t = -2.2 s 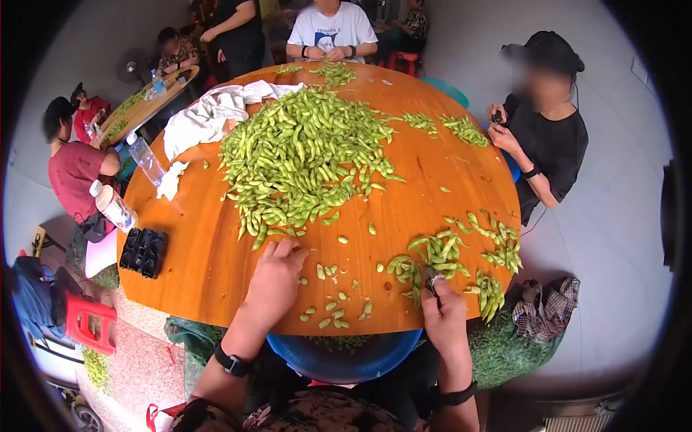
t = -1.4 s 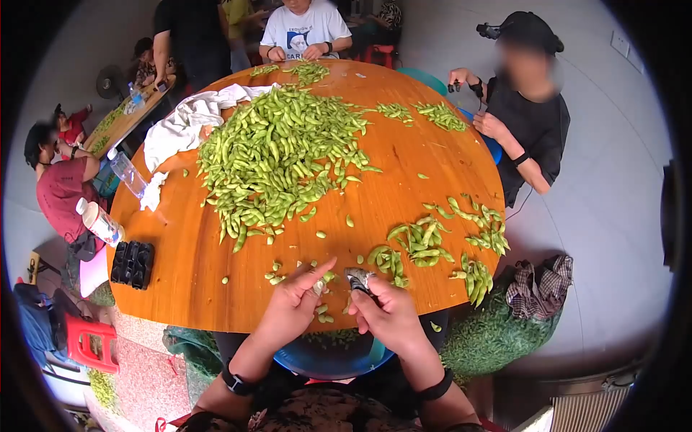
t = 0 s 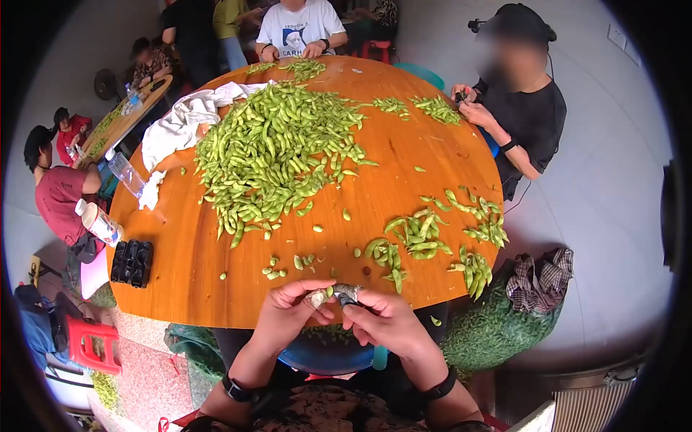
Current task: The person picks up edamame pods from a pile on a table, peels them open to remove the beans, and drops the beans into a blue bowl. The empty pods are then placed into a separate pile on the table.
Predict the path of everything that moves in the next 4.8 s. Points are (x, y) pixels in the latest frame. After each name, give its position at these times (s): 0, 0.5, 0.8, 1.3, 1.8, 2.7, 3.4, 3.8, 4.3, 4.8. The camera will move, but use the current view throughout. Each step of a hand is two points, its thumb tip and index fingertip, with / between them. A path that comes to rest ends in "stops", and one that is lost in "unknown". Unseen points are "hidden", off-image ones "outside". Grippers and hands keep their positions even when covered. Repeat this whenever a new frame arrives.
teal-handled shelling knife: (365, 321) (369, 330) (369, 332) (370, 331) (363, 326) (377, 302) (369, 346) (437, 292) (433, 292) (390, 274)
green edamame pod: (329, 293) (337, 296) (341, 300) (342, 300) (335, 297) (338, 272) (338, 307) hidden hidden hidden
left hand: (321, 296)/(332, 283) (328, 300)/(339, 287) (334, 303)/(344, 292) (337, 306)/(342, 287) (331, 306)/(332, 287) (296, 283)/(303, 277) (329, 315)/(328, 311) (319, 327)/(330, 321) (335, 279)/(340, 266) (350, 278)/(357, 269)
right hand: (347, 310)/(337, 305) (352, 313)/(349, 319) (356, 311)/(347, 310) (355, 309)/(347, 304) (347, 306)/(340, 299) (367, 276)/(363, 268) (353, 319)/(341, 313) (439, 262)/(432, 260) (431, 264)/(426, 262) (386, 270)/(386, 262)

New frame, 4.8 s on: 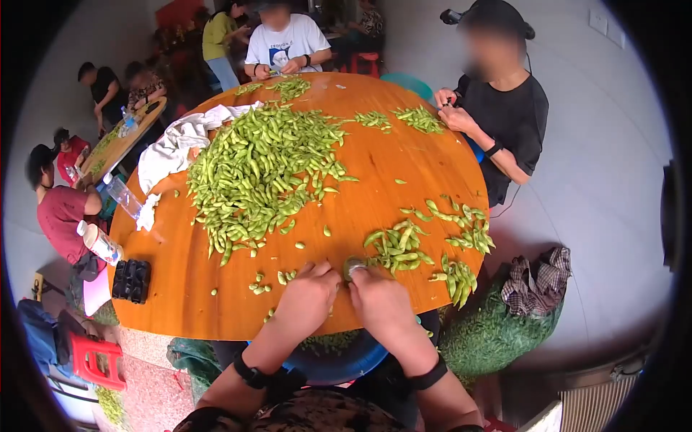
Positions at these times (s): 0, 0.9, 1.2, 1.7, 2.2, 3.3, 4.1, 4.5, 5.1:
teal-handled shelling knife: (365, 286) (388, 277) (383, 290) (358, 314) (352, 318) (401, 297) (405, 297) (404, 296) (402, 286)
short green edamame pod: (327, 231) (334, 247) (337, 254) (337, 282) (330, 287) hidden hidden hidden hidden
bunch of shelled beans: (285, 313) (285, 313) (285, 313) (285, 313) (285, 313) (285, 313) (285, 313) (296, 309) (311, 323)
left hand: (329, 291)/(336, 283) (318, 238)/(326, 229) (328, 259)/(337, 249) (326, 297)/(336, 271) (327, 303)/(334, 279) (243, 301)/(244, 281) (252, 258)/(259, 244) (277, 303)/(294, 290) (300, 309)/(317, 296)
right hand: (362, 283)/(362, 276) (383, 277)/(381, 265) (365, 278)/(362, 275) (342, 296)/(337, 297) (338, 298)/(331, 296) (398, 267)/(393, 272) (399, 268)/(394, 273) (398, 271)/(395, 276) (392, 282)/(401, 272)

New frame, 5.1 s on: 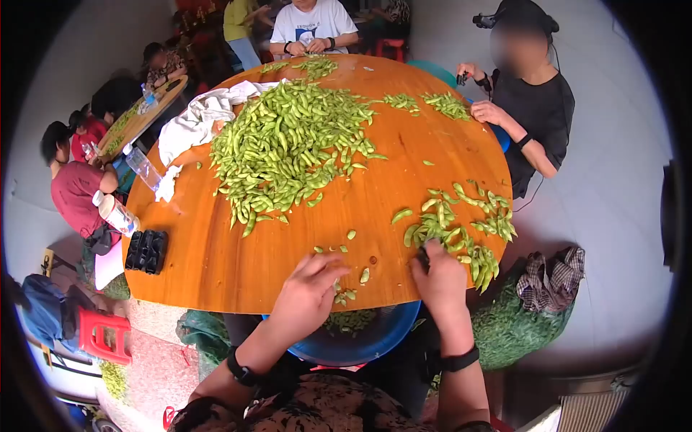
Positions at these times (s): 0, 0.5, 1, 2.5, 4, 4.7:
teal-handled shelling knife: (428, 265) (442, 269) stops
left hand: (327, 281)/(345, 268) (357, 282)/(371, 274) (353, 332)/(359, 329) (373, 307)/(374, 301) (417, 388)/(429, 374) (300, 178)/(297, 157)

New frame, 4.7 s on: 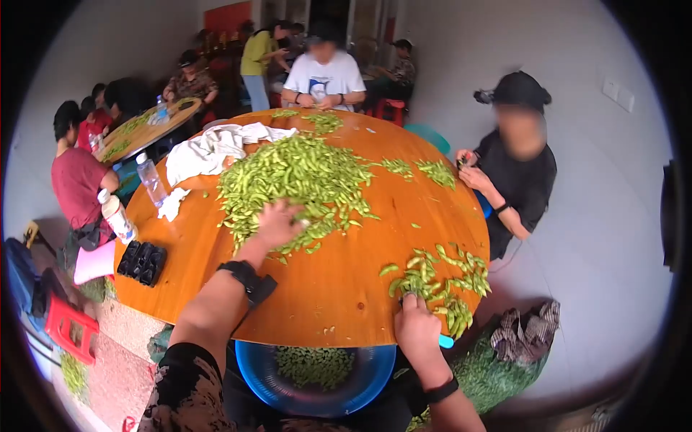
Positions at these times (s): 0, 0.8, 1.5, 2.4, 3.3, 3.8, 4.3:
teal-handled shelling knife: (418, 319) (419, 320) (367, 307) (362, 305) (367, 316) (373, 320) (358, 319)
handful of edamame pods: (294, 225) (333, 260) (334, 266) (319, 259) stops
green edamame pod: hidden hidden hidden (348, 267) (352, 273) (355, 280) (347, 281)
left hand: (303, 226)/(301, 207) (318, 243)/(323, 233) (315, 257)/(324, 246) (335, 282)/(353, 254) (346, 283)/(358, 269) (348, 281)/(360, 273) (342, 281)/(349, 288)
right hand: (404, 313)/(409, 305) (404, 315)/(409, 303) (354, 301)/(354, 292) (351, 287)/(347, 287) (359, 288)/(355, 285) (362, 293)/(358, 290) (353, 295)/(349, 291)

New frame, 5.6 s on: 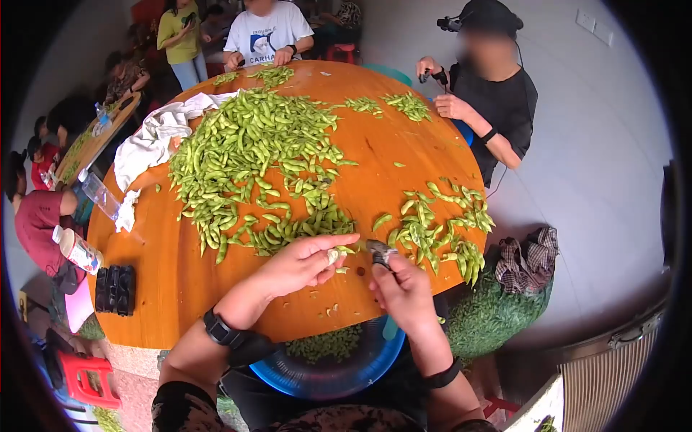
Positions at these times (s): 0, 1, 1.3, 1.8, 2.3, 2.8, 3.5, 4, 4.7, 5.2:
teal-handled shelling knife: (388, 289) (374, 292) (372, 296) (370, 297) (372, 293) (383, 270) (417, 267) (374, 314) (368, 318) (372, 323)
green edamame pod: hidden hidden hidden hidden hidden hidden (321, 316) (322, 305) stops
left hand: (340, 254)/(356, 239) (340, 250)/(354, 241) (337, 247)/(350, 242) (339, 256)/(344, 244) (318, 246)/(337, 240) (292, 287)/(287, 271) (302, 285)/(307, 270) (310, 316)/(316, 301) (324, 305)/(326, 290) (328, 314)/(326, 298)
right hand: (375, 269)/(371, 267) (356, 267)/(350, 269) (356, 265)/(349, 262) (353, 262)/(345, 259) (355, 264)/(349, 253) (362, 269)/(375, 258) (406, 264)/(405, 248) (363, 312)/(357, 296) (349, 318)/(350, 312) (351, 322)/(352, 313)

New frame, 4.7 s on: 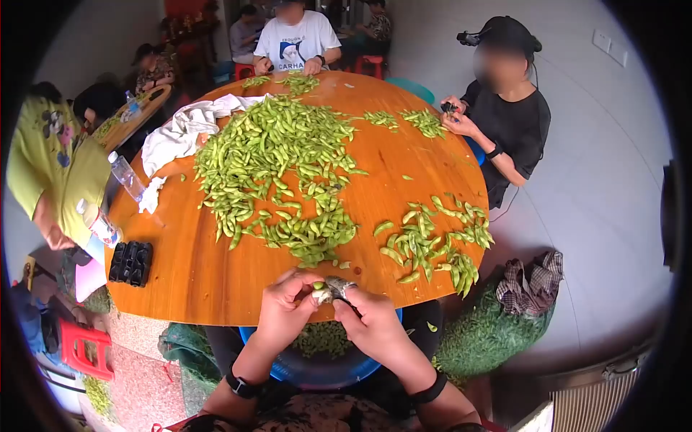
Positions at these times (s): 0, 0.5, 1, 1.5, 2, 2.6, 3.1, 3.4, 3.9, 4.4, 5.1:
teal-handled shelling knife: (355, 309) (357, 313) (358, 322) (359, 331) (349, 324) (408, 281) (382, 278) (361, 267) (376, 270) (437, 249) (354, 280)
green edamame pod: (320, 286) (319, 291) (329, 298) (323, 297) (317, 302) hidden hidden hidden hidden hidden hidden
green edamame pod: hidden hidden hidden hidden hidden hidden hidden hidden (347, 249) (379, 261) (379, 261)
left hand: (318, 294)/(322, 281) (321, 303)/(321, 288) (326, 310)/(331, 286) (320, 307)/(329, 288) (315, 307)/(322, 292) (315, 271)/(317, 263) (316, 270)/(314, 258) (303, 266)/(299, 254) (333, 268)/(334, 258) (314, 252)/(319, 244) (320, 263)/(328, 251)
right hand: (337, 307)/(339, 301) (338, 310)/(341, 302) (340, 322)/(341, 315) (338, 308)/(329, 301) (329, 317)/(322, 308) (398, 274)/(398, 272) (370, 272)/(377, 265) (331, 259)/(336, 252) (345, 254)/(358, 256) (424, 246)/(432, 241) (342, 279)/(339, 266)

